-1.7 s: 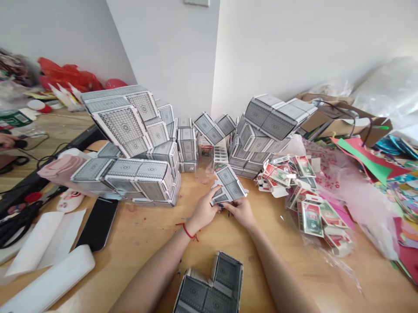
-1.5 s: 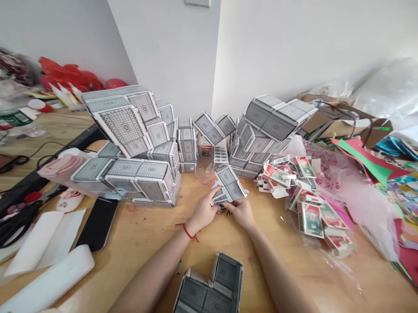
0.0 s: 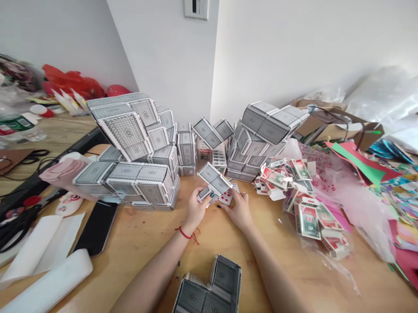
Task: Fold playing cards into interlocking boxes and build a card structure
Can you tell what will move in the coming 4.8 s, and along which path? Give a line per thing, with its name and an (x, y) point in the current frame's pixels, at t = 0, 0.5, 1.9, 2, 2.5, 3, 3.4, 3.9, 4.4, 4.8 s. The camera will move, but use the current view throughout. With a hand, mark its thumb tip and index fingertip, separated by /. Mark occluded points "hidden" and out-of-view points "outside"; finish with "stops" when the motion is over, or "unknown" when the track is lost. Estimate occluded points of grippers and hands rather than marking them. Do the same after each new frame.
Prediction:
interlocked folded gray-backed playing cards: (213, 182) (209, 182) (210, 187) (210, 187) (212, 188) (212, 188) (213, 189) (213, 188) (202, 200) (197, 202)
red diamonds playing card with gray back: (227, 197) (229, 194) (229, 204) (229, 204) (231, 206) (230, 206) (230, 206) (231, 206) (222, 211) (218, 211)
left hand: (211, 196)/(207, 190) (207, 192)/(203, 187) (206, 196)/(207, 188) (207, 196)/(207, 189) (208, 198)/(209, 190) (208, 197)/(209, 189) (209, 198)/(210, 190) (210, 200)/(212, 193) (197, 187)/(201, 177) (190, 180)/(193, 177)
right hand: (223, 203)/(229, 189) (232, 201)/(236, 190) (230, 204)/(229, 207) (230, 204)/(229, 208) (231, 207)/(233, 210) (233, 200)/(234, 208) (233, 201)/(233, 210) (233, 199)/(231, 207) (226, 211)/(221, 209) (220, 211)/(219, 216)

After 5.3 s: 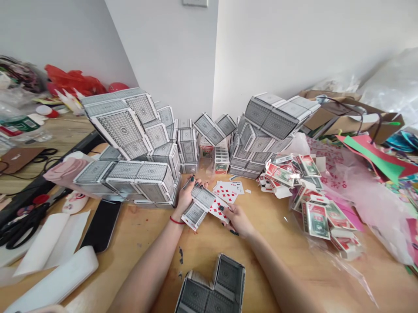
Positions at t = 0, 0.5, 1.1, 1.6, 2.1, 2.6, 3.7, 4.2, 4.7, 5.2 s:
interlocked folded gray-backed playing cards: (201, 203) (199, 203) (200, 204) (200, 204) (200, 204) (205, 203) (211, 199) (220, 174) (208, 190) (215, 189)
red diamonds playing card with gray back: (220, 209) (220, 209) (220, 209) (219, 209) (220, 210) (227, 208) (236, 204) (241, 194) (221, 210) (231, 208)
left hand: (195, 181)/(195, 178) (195, 179)/(195, 179) (194, 180)/(194, 180) (194, 181)/(193, 179) (194, 180)/(193, 181) (198, 181)/(200, 181) (215, 196)/(215, 191) (212, 200)/(210, 177) (200, 184)/(207, 183) (221, 210)/(224, 188)
right hand: (221, 207)/(223, 215) (221, 208)/(221, 211) (222, 207)/(223, 213) (221, 207)/(224, 215) (223, 208)/(224, 217) (227, 206)/(228, 215) (237, 203)/(235, 204) (242, 199)/(238, 189) (222, 211)/(219, 206) (229, 207)/(225, 207)

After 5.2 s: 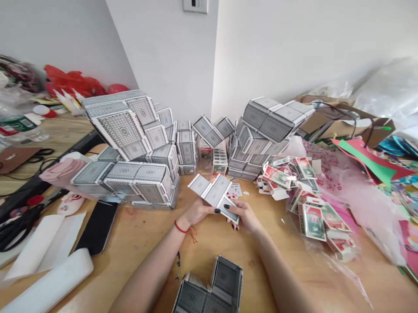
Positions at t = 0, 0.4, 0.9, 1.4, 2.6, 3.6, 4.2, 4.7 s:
red diamonds playing card with gray back: (229, 210) (232, 211) (236, 211) (241, 211) (230, 212) (231, 207) (236, 206) (231, 212)
left hand: (219, 211)/(222, 190) (218, 209)/(216, 191) (218, 209)/(215, 192) (211, 201)/(208, 185) (192, 183)/(198, 185) (212, 201)/(213, 188) (212, 200)/(212, 187) (214, 204)/(216, 190)
right hand: (227, 208)/(223, 209) (229, 211)/(224, 210) (235, 213)/(229, 214) (246, 214)/(244, 218) (233, 213)/(234, 221) (236, 207)/(232, 209) (238, 205)/(235, 206) (233, 210)/(227, 210)

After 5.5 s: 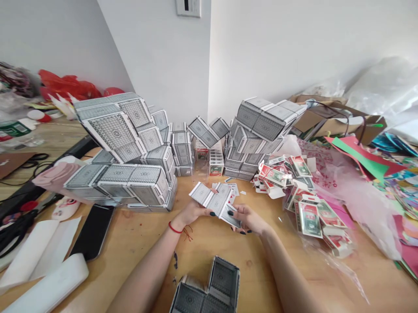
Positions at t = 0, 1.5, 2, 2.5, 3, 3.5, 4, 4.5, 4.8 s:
red diamonds playing card with gray back: (231, 215) (221, 215) (220, 215) (219, 215) (218, 215) (217, 216) (216, 218) stops
left hand: (213, 212)/(217, 194) (212, 200)/(212, 189) (210, 199)/(210, 190) (213, 200)/(215, 194) (208, 195)/(211, 192) (209, 197)/(214, 193) (193, 184)/(199, 182) (197, 185)/(199, 187) (198, 186)/(202, 190)
right hand: (230, 214)/(229, 218) (220, 212)/(223, 219) (219, 213)/(219, 216) (218, 210)/(219, 218) (218, 217)/(219, 218) (217, 215)/(216, 217) (213, 219)/(214, 223) stops

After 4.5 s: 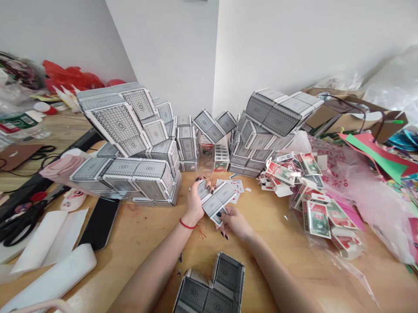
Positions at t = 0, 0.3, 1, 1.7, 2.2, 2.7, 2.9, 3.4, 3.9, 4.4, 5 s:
interlocked folded gray-backed playing cards: (216, 197) (217, 198) (214, 197) (221, 198) (225, 199) (226, 205) (227, 204) (227, 207) (222, 189) (222, 199) (224, 199)
left hand: (202, 181)/(204, 183) (203, 182)/(207, 186) (197, 182)/(202, 184) (200, 179)/(214, 174) (218, 197)/(218, 189) (222, 201)/(222, 192) (223, 203)/(224, 193) (224, 207)/(224, 199) (215, 192)/(214, 183) (220, 211)/(223, 201) (223, 202)/(225, 204)
right hand: (216, 214)/(218, 221) (216, 213)/(217, 220) (216, 213)/(216, 217) (236, 199)/(230, 191) (239, 195)/(232, 194) (232, 201)/(231, 195) (233, 199)/(232, 195) (230, 207)/(230, 199) (237, 196)/(233, 193) (231, 207)/(233, 198) (232, 203)/(231, 200)

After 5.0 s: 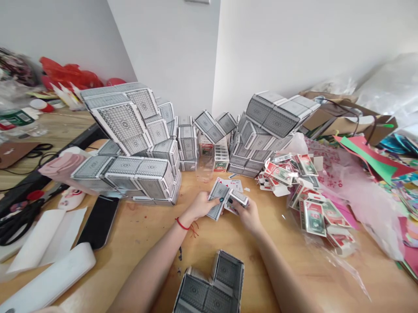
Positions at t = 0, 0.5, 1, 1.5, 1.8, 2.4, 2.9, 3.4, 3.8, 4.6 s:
interlocked folded gray-backed playing cards: (224, 198) (222, 209) (218, 209) (217, 209) (221, 211) (223, 200) (228, 200) (227, 204) (227, 204) (230, 200)
left hand: (223, 201)/(224, 203) (220, 197)/(221, 194) (216, 193)/(216, 198) (218, 197)/(217, 195) (219, 201)/(221, 197) (213, 191)/(213, 191) (214, 190)/(217, 193) (217, 200)/(218, 201) (217, 197)/(214, 201) (220, 199)/(217, 204)
right hand: (232, 202)/(231, 199) (231, 206)/(230, 205) (226, 208)/(225, 204) (227, 206)/(226, 203) (231, 206)/(230, 203) (244, 195)/(232, 199) (233, 201)/(229, 200) (231, 205)/(229, 210) (229, 205)/(229, 211) (234, 202)/(231, 202)

